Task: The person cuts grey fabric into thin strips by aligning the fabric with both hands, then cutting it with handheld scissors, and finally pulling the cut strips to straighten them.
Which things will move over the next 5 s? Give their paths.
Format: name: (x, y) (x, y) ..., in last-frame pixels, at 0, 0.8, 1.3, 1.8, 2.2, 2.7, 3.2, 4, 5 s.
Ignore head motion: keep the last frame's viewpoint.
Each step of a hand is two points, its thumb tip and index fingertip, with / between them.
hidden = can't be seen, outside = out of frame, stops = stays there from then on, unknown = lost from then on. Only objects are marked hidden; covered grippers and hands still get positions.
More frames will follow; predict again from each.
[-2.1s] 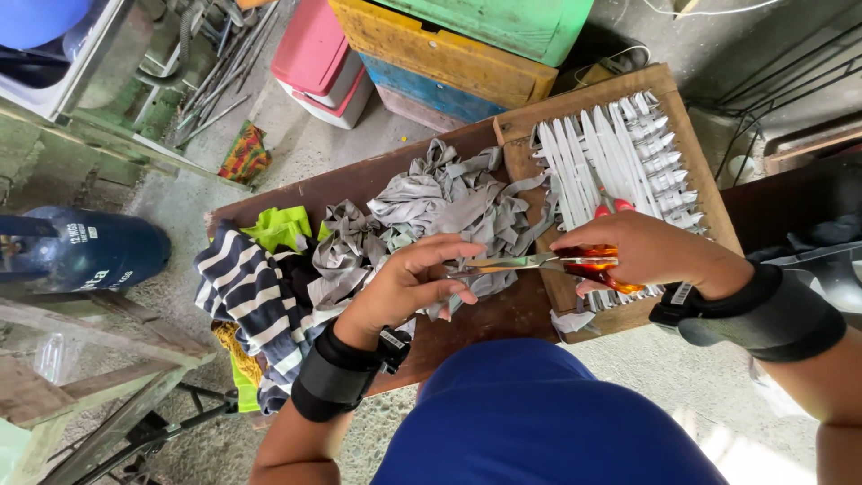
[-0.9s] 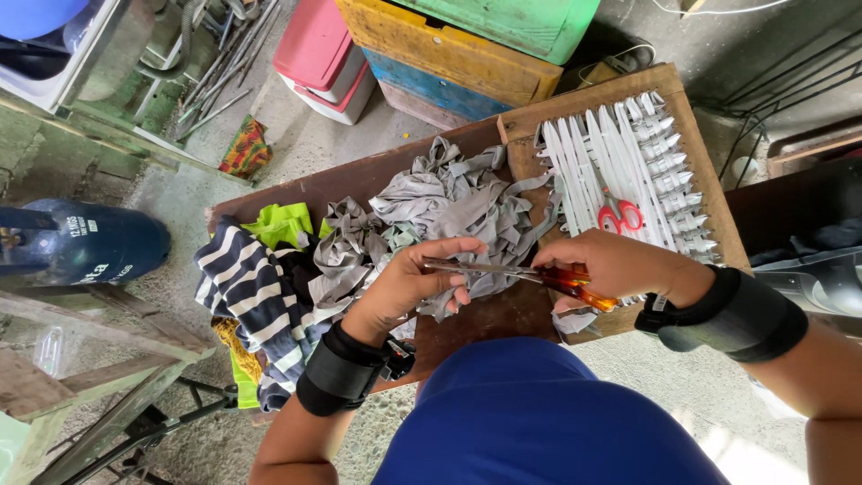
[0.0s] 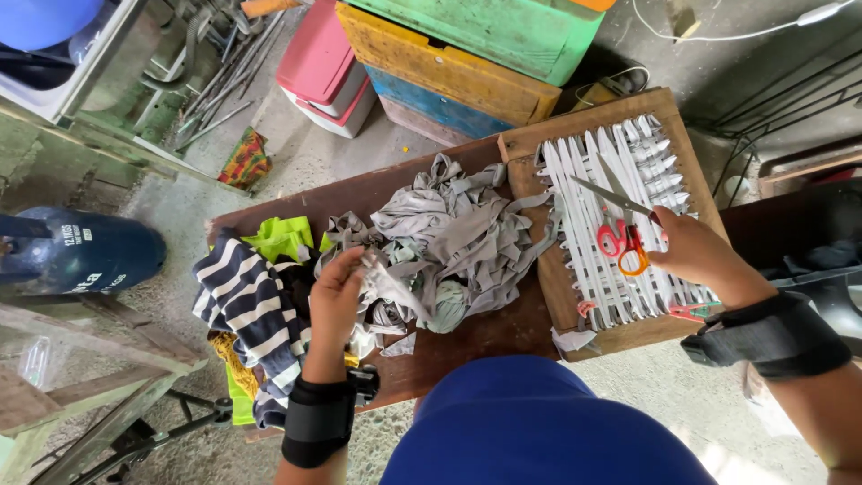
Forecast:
orange-handled scissors: (633, 216) (568, 261) (568, 261) (568, 261) (568, 261) (568, 261) (568, 261) (568, 261) (628, 229)
long grey fabric strip: (391, 283) (424, 279) (484, 264) (567, 234) (477, 261) (512, 257) (512, 245) (504, 258) (516, 278)
left hand: (359, 273)/(354, 248) (393, 291)/(392, 268) (410, 304)/(426, 274) (353, 292)/(364, 290) (441, 288)/(471, 280) (421, 294)/(446, 297) (385, 272)/(405, 264) (474, 264)/(489, 259) (518, 280)/(537, 270)
right hand: (643, 258)/(650, 211) (481, 286)/(466, 261) (533, 256)/(523, 247) (788, 173)/(754, 178) (498, 275)/(464, 230) (566, 223)/(565, 223) (616, 197)/(618, 206) (511, 263)/(515, 252) (624, 269)/(633, 258)

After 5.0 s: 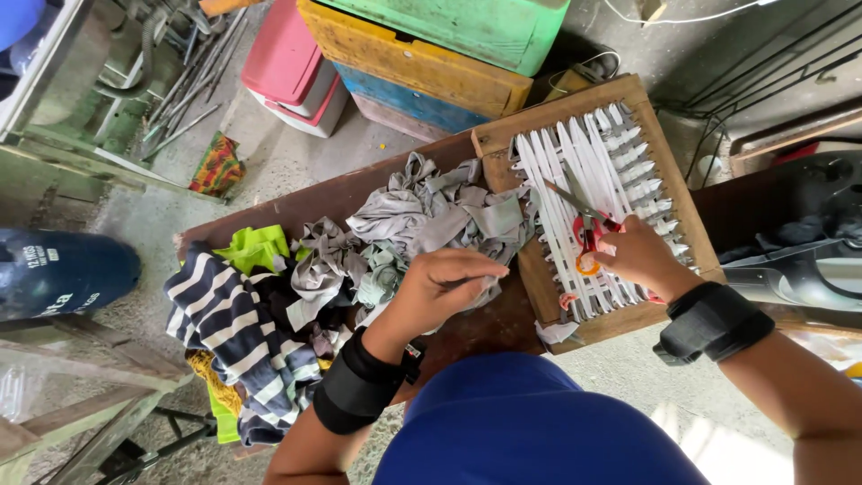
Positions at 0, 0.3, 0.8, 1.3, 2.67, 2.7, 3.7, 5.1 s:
orange-handled scissors: (593, 222) (592, 216) (581, 226) (517, 286) (500, 303) (500, 303) (481, 283) (441, 216)
long grey fabric strip: (485, 280) (466, 278) (435, 261) (423, 285) (420, 309) (420, 308) (392, 289) (442, 237)
left hand: (484, 286)/(503, 275) (462, 285)/(473, 272) (423, 283)/(424, 257) (414, 311)/(410, 270) (422, 323)/(428, 300) (422, 322)/(429, 299) (323, 281)/(297, 256) (437, 279)/(450, 262)
right hand: (592, 261)/(600, 249) (602, 256)/(613, 248) (626, 261)/(608, 222) (586, 309)/(532, 259) (567, 323)/(516, 279) (566, 323)/(515, 279) (538, 313)/(499, 264) (461, 246)/(454, 201)

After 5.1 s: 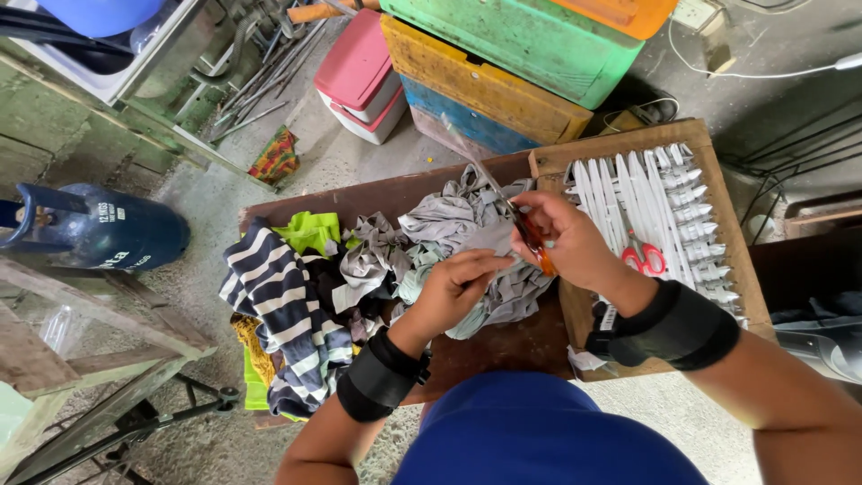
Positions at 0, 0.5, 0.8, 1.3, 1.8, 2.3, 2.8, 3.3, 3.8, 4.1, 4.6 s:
orange-handled scissors: (512, 213) (581, 259) (571, 265) (572, 273) (557, 279) (549, 289) (615, 216) (646, 246) (628, 242) stops
long grey fabric strip: (496, 240) (474, 268) (471, 274) (474, 285) (472, 292) (469, 299) (443, 280) (442, 271) (484, 302) (481, 262) (527, 197)
left hand: (490, 278)/(507, 262) (460, 277)/(470, 239) (468, 280)/(483, 241) (477, 301)/(498, 259) (476, 308)/(502, 267) (479, 313)/(506, 275) (404, 255)/(389, 214) (388, 263)/(382, 237) (495, 270)/(503, 250) (445, 283)/(443, 240) (393, 299)/(395, 283)
right hand: (517, 250)/(516, 205) (610, 291)/(587, 247) (598, 293)/(570, 254) (600, 305)/(570, 262) (594, 311)/(557, 271) (583, 325)/(548, 283) (627, 263)/(622, 233) (661, 286)/(675, 268) (501, 318)/(489, 282) (505, 247)/(498, 229) (640, 164)/(629, 169)

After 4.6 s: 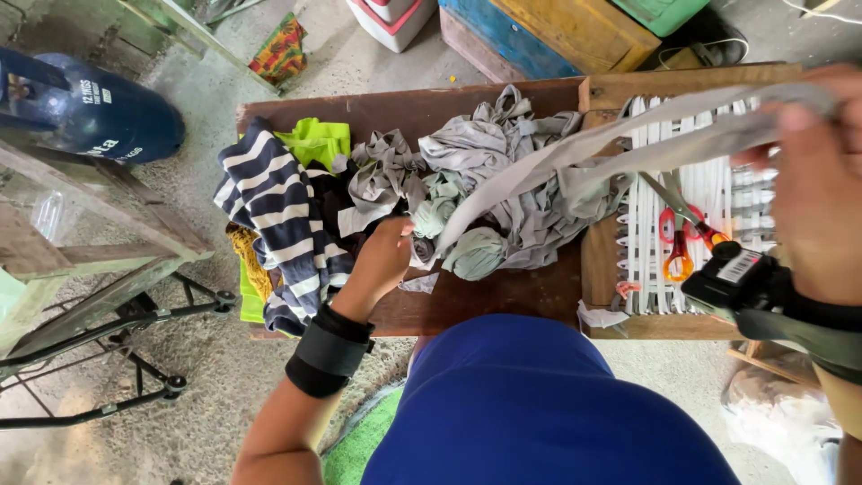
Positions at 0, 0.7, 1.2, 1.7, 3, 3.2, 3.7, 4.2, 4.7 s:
long grey fabric strip: (593, 141) (503, 207) (492, 199) (491, 239) (543, 210) (511, 239) (526, 237) (531, 200) (529, 190)
ball of wound grey fabric strips: (423, 251) (440, 242) (435, 203) (457, 199) (538, 265) (514, 207) (516, 208) (540, 246) (533, 240)
left hand: (411, 235)/(415, 217) (437, 261)/(428, 234) (432, 217)/(440, 180) (453, 198)/(447, 177) (502, 266)/(515, 244) (488, 227)/(485, 202) (493, 231)/(486, 206) (506, 254)/(518, 235) (505, 245)/(513, 226)
right hand: (768, 116)/(749, 122) (554, 252)/(540, 208) (513, 232)/(509, 215) (511, 273)/(520, 260) (558, 194)/(534, 180) (516, 254)/(511, 240) (519, 240)/(508, 226) (535, 210)/(534, 197) (539, 222)/(549, 207)

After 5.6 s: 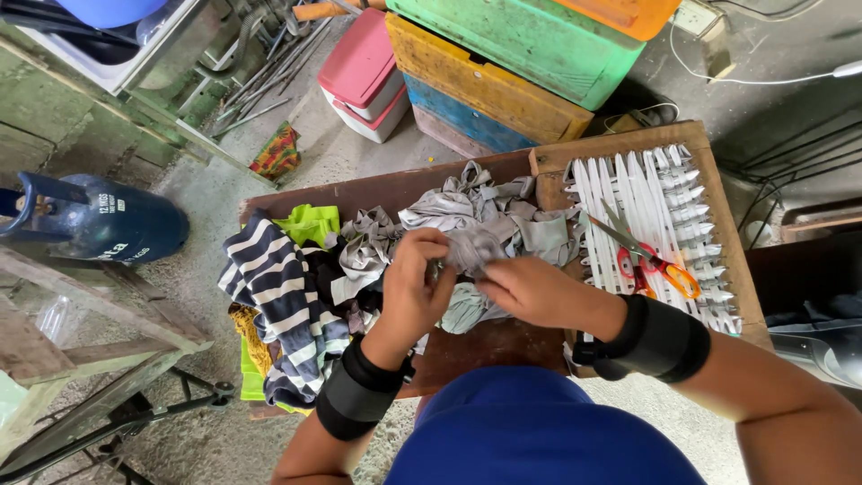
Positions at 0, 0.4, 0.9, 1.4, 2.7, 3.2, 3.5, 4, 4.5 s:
long grey fabric strip: (480, 272) (476, 244) (481, 248) (491, 267) (494, 279) (501, 270) (493, 277) (489, 248) (492, 272)
ball of wound grey fabric strips: (471, 248) (484, 290) (491, 285) (471, 257) (463, 236) (479, 241) (477, 247) (509, 290) (469, 240)
left hand: (454, 270)/(444, 256) (457, 297)/(455, 281) (457, 293)/(461, 279) (449, 272)/(449, 260) (444, 260)/(443, 241) (460, 270)/(449, 252) (467, 266)/(462, 251) (487, 300)/(484, 278) (453, 262)/(449, 242)
right hand: (483, 293)/(486, 286) (489, 254)/(488, 243) (494, 265)/(490, 251) (501, 287)/(498, 270) (505, 301)/(505, 289) (502, 291)/(496, 279) (504, 300)/(516, 288) (514, 270)/(512, 256) (504, 294)/(511, 282)

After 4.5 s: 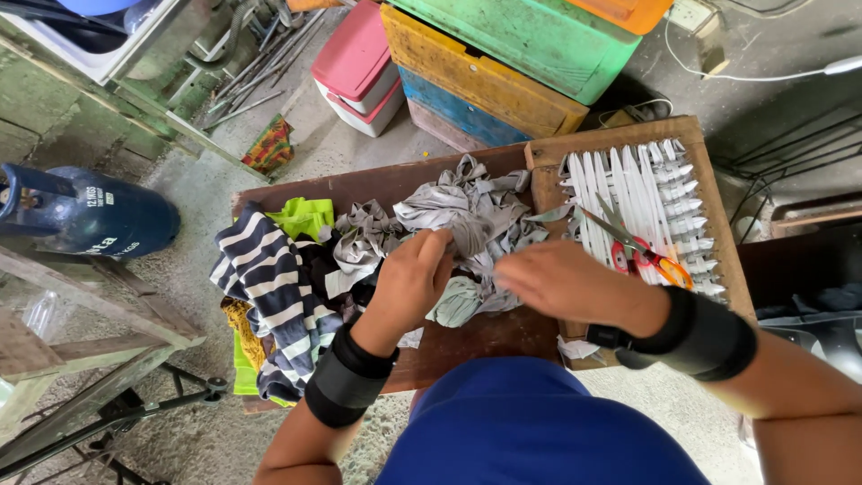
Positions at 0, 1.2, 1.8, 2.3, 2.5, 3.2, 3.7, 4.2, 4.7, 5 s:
long grey fabric strip: (489, 267) (500, 268) (492, 264) (500, 271) (501, 262) (499, 283) (486, 265) (515, 278) (503, 228) (496, 272)
ball of wound grey fabric strips: (466, 234) (460, 220) (479, 216) (493, 234) (466, 233) (486, 265) (443, 204) (502, 248) (505, 272) (478, 234)
left hand: (450, 256)/(446, 236) (445, 242)/(438, 223) (458, 237)/(452, 216) (468, 261)/(463, 240) (449, 246)/(449, 228) (453, 272)/(455, 258) (428, 226)/(421, 209) (474, 269)/(477, 252) (469, 275)/(471, 255) (460, 256)/(458, 239)
right hand: (501, 289)/(508, 277) (513, 292)/(525, 285) (503, 286)/(513, 276) (496, 280)/(491, 267) (509, 271)/(518, 264) (517, 268)/(519, 258) (503, 296)/(519, 288) (503, 275)/(495, 266) (524, 244)/(526, 231) (504, 289)/(514, 281)

